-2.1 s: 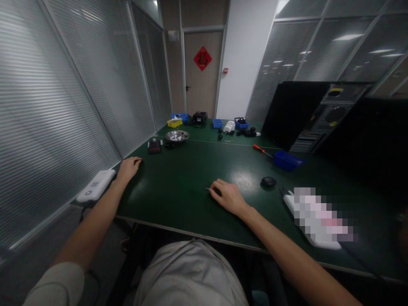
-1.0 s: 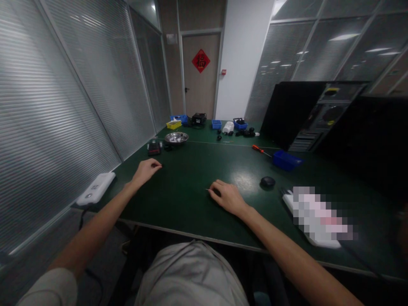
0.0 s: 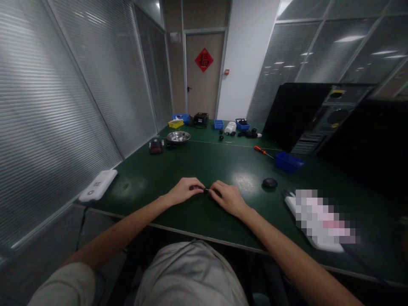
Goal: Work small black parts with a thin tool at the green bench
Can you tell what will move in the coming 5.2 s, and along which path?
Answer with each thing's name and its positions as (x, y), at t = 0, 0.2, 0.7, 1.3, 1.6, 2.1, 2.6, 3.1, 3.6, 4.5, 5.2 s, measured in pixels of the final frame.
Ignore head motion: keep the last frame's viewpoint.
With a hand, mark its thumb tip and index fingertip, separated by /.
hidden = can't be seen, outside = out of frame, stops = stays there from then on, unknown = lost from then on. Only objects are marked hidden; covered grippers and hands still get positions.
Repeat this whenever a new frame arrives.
small black cap-like part: (203, 190) (204, 191) (203, 191) (200, 189) (193, 181) (145, 162) (145, 163) (145, 163) (145, 163) (204, 188) (205, 189)
left hand: (204, 192)/(205, 190) (204, 193)/(208, 192) (202, 185)/(202, 183) (200, 190)/(203, 188) (191, 183)/(195, 180) (145, 163)/(147, 161) (144, 162)/(146, 162) (144, 163)/(146, 163) (143, 163)/(145, 164) (205, 191)/(204, 191) (205, 190)/(207, 188)

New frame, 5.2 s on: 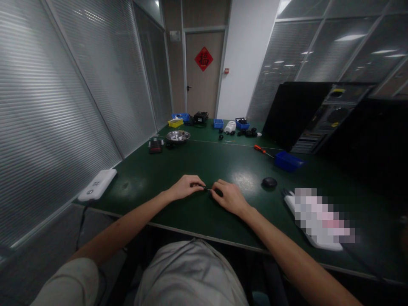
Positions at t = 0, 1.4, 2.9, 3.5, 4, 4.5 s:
small black cap-like part: (205, 188) (204, 189) (138, 161) (140, 162) hidden hidden
left hand: (204, 189)/(207, 187) (201, 185)/(204, 186) (141, 161)/(142, 159) stops

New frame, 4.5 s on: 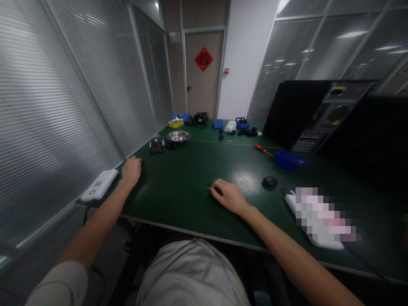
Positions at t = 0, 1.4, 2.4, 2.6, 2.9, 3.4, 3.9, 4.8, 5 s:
small black cap-like part: hidden (206, 186) (206, 189) (204, 190) (204, 189) (202, 186) (148, 162) (140, 162) (140, 161)
left hand: (141, 163)/(143, 163) (204, 190)/(207, 186) (204, 187)/(207, 189) (204, 183)/(206, 183) (202, 185)/(206, 185) (204, 189)/(207, 187) (151, 164)/(153, 163) (141, 161)/(143, 161) (140, 161)/(142, 161)

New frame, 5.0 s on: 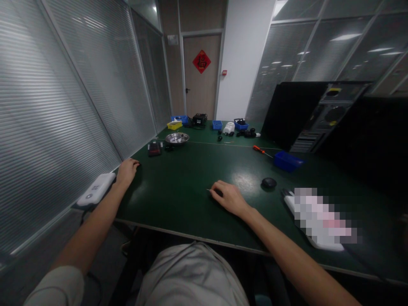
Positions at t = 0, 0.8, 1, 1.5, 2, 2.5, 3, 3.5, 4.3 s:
small black cap-like part: (138, 164) (138, 165) (138, 164) (140, 165) (144, 167) (204, 187) (206, 189) stops
left hand: (138, 164)/(140, 164) (137, 164)/(139, 164) (137, 164)/(139, 163) (142, 165)/(142, 165) (146, 167)/(146, 167) (206, 190)/(204, 189) (205, 191)/(208, 189) (206, 192)/(208, 190) (205, 184)/(206, 183)

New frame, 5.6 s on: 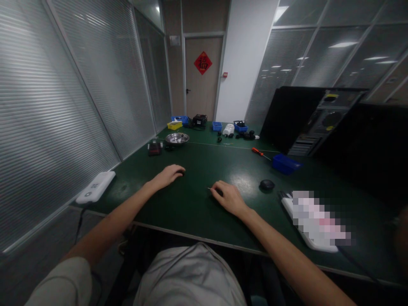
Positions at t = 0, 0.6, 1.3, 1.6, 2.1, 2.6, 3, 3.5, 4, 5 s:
small black cap-like part: (183, 173) (137, 162) (136, 163) (137, 163) (137, 163) (137, 163) (149, 165) (204, 190) stops
left hand: (182, 175)/(185, 172) (137, 163)/(139, 160) (137, 163)/(138, 164) (136, 164)/(137, 163) (136, 164)/(137, 163) (137, 165)/(137, 164) (152, 166)/(153, 166) (205, 193)/(206, 188) stops

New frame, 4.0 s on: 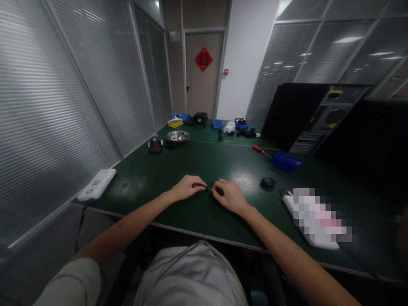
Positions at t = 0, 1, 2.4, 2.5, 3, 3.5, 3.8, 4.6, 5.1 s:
small black cap-like part: (206, 188) (206, 187) (174, 167) (159, 163) (145, 162) stops
left hand: (206, 189)/(208, 188) (206, 188)/(207, 186) (171, 169)/(176, 166) (160, 165)/(163, 162) (146, 162)/(148, 159) stops

